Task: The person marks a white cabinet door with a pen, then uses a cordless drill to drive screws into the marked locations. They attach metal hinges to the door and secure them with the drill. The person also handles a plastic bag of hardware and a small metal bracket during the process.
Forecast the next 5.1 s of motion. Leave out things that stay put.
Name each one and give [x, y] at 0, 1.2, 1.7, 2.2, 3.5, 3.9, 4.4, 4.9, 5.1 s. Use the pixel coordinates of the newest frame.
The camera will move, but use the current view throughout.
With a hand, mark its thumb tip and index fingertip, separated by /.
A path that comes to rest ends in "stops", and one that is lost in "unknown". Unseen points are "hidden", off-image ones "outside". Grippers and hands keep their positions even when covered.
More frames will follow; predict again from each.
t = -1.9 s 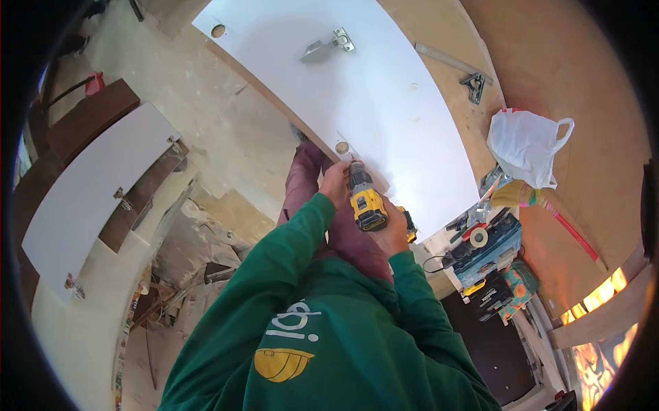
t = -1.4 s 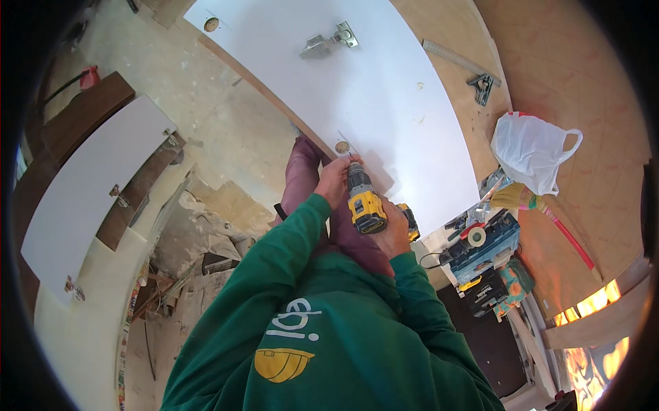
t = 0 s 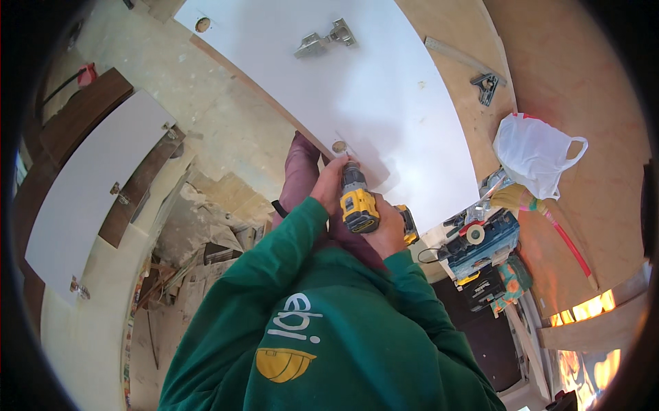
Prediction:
yellow and black cordless drill: [359, 204] [363, 204] [375, 213] [371, 212] [354, 197] stops
left hand: [352, 159]/[357, 160] [367, 165]/[360, 160] [344, 170]/[347, 153] [340, 185]/[341, 172] [334, 146]/[346, 147] [333, 147]/[345, 147] [352, 151]/[351, 149] stops
right hand: [355, 219]/[370, 197] [357, 218]/[370, 199] [369, 232]/[383, 203] [366, 230]/[380, 199] [352, 212]/[366, 180] [353, 211]/[365, 181] [346, 210]/[361, 187] stops

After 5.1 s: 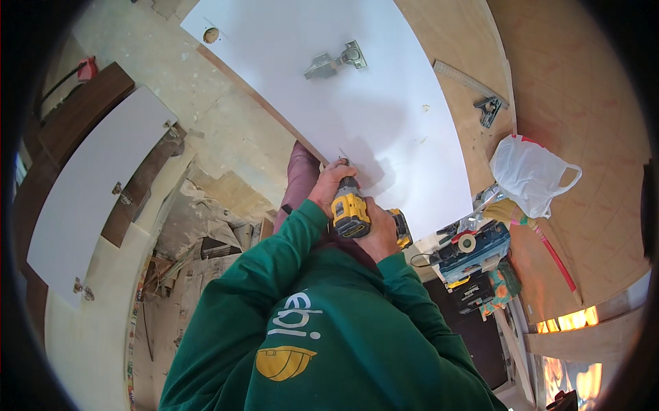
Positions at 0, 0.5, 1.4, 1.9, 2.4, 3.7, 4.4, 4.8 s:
yellow and black cordless drill: [350, 211] [349, 211] [349, 212] [351, 218] [369, 230] [342, 206] [344, 203] [343, 199]
left hand: [353, 169]/[352, 163] [352, 169]/[352, 163] [353, 169]/[351, 163] [349, 171]/[352, 171] [305, 106]/[317, 104] [346, 166]/[348, 165] [347, 164]/[350, 170] [341, 155]/[348, 164]
right hand: [347, 223]/[363, 205] [348, 224]/[363, 205] [347, 223]/[362, 204] [352, 232]/[366, 205] [366, 244]/[380, 218] [345, 219]/[358, 205] [347, 216]/[359, 203] [349, 215]/[359, 202]

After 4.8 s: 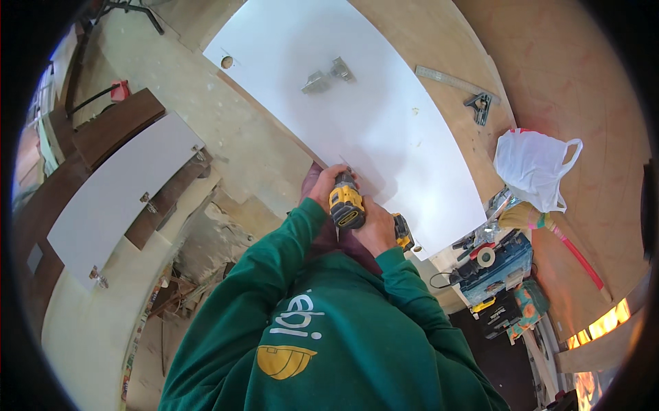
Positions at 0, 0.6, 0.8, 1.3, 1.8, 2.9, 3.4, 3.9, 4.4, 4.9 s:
yellow and black cordless drill: [347, 203] [379, 234] [366, 232] [294, 188] [263, 111] [270, 113] [246, 104] stops
small thin drill bit: hidden [368, 192] [350, 190] [271, 137] [246, 73] [255, 77] hidden hidden hidden hidden
left hand: [344, 164]/[352, 172] [308, 119]/[324, 128] [312, 168]/[316, 171] [250, 119]/[263, 127] [252, 82]/[265, 81] [255, 80]/[272, 80] [242, 65]/[256, 70] [248, 68]/[260, 73] stops
right hand: [352, 217]/[361, 204] [376, 251]/[387, 227] [363, 251]/[376, 222] [292, 207]/[302, 170] [248, 130]/[257, 99] [253, 126]/[268, 97] [243, 119]/[256, 97] [237, 119]/[256, 100] stops

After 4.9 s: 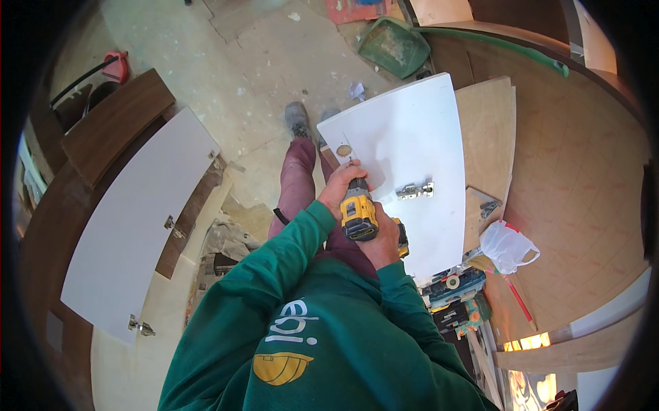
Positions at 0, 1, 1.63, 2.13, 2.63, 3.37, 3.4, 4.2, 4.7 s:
yellow and black cordless drill: [358, 214] [363, 215] [363, 209] [364, 210] [364, 210] [367, 216] [367, 217] [363, 201] [362, 201]
left hand: [363, 170]/[361, 163] [365, 172]/[362, 162] [366, 167]/[363, 163] [367, 166]/[363, 163] [366, 166]/[364, 161] [368, 170]/[363, 160] [367, 170]/[362, 159] [362, 154]/[356, 143] [361, 153]/[357, 143]
right hand: [349, 226]/[367, 210] [356, 227]/[372, 204] [355, 225]/[373, 207] [356, 223]/[373, 207] [356, 223]/[373, 207] [358, 227]/[374, 208] [357, 228]/[373, 207] [353, 215]/[368, 190] unknown

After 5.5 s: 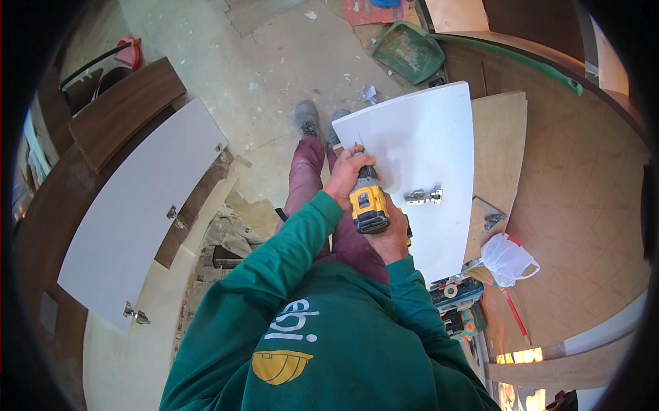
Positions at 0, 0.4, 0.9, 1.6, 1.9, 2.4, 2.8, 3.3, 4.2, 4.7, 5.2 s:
yellow and black cordless drill: [369, 204] [368, 199] [370, 202] [370, 201] [370, 202] [369, 203] [368, 200] [371, 202] [382, 249] [367, 272] [377, 315]
small thin drill bit: hidden hidden hidden hidden hidden hidden hidden hidden [385, 203] [382, 228] [426, 298]
left hand: [371, 159]/[365, 147] [372, 156]/[368, 152] [372, 156]/[368, 152] [373, 156]/[368, 152] [373, 156]/[369, 153] [373, 156]/[369, 152] [372, 154]/[370, 153] [361, 152]/[365, 157] [357, 168]/[351, 169] [360, 204]/[363, 205] [432, 312]/[443, 294]
right hand: [357, 218]/[374, 195] [359, 216]/[375, 197] [357, 217]/[377, 201] [359, 217]/[377, 198] [357, 217]/[378, 200] [357, 218]/[377, 199] [359, 217]/[377, 196] [362, 221]/[378, 200] [370, 260]/[390, 242] [357, 278]/[376, 265] [365, 315]/[387, 298]

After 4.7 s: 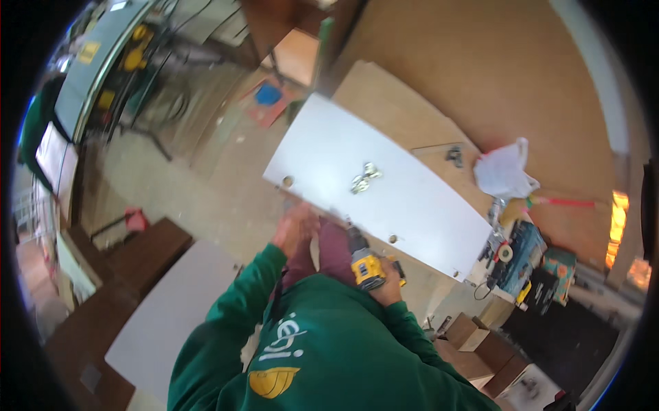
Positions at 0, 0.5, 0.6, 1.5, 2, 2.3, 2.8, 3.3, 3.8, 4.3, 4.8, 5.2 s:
yellow and black cordless drill: [367, 265] [385, 284] [398, 281] [396, 296] [402, 292] [418, 281] [451, 295] [413, 335] [408, 338] [441, 345] [491, 324] [500, 326]
small thin drill bit: [347, 220] [387, 218] [407, 224] [397, 249] [455, 263] hidden hidden hidden hidden hidden hidden hidden
left hand: [303, 204]/[314, 208] [401, 222]/[415, 212] [420, 231]/[427, 221] [398, 255]/[395, 255] [457, 270]/[455, 260] [453, 285]/[451, 276] [541, 399]/[548, 393] [552, 351]/[548, 355] [501, 273]/[501, 267] [508, 268]/[506, 264] [517, 325]/[520, 319] [502, 340]/[508, 325]
right hand: [361, 276]/[370, 255] [376, 292]/[384, 263] [386, 295]/[399, 271] [405, 299]/[413, 288] [407, 298]/[419, 277] [425, 290]/[432, 272] [447, 305]/[454, 293] [406, 334]/[407, 336] [404, 339]/[400, 342] [440, 347]/[441, 347] [491, 325]/[493, 319] [486, 316]/[490, 307]

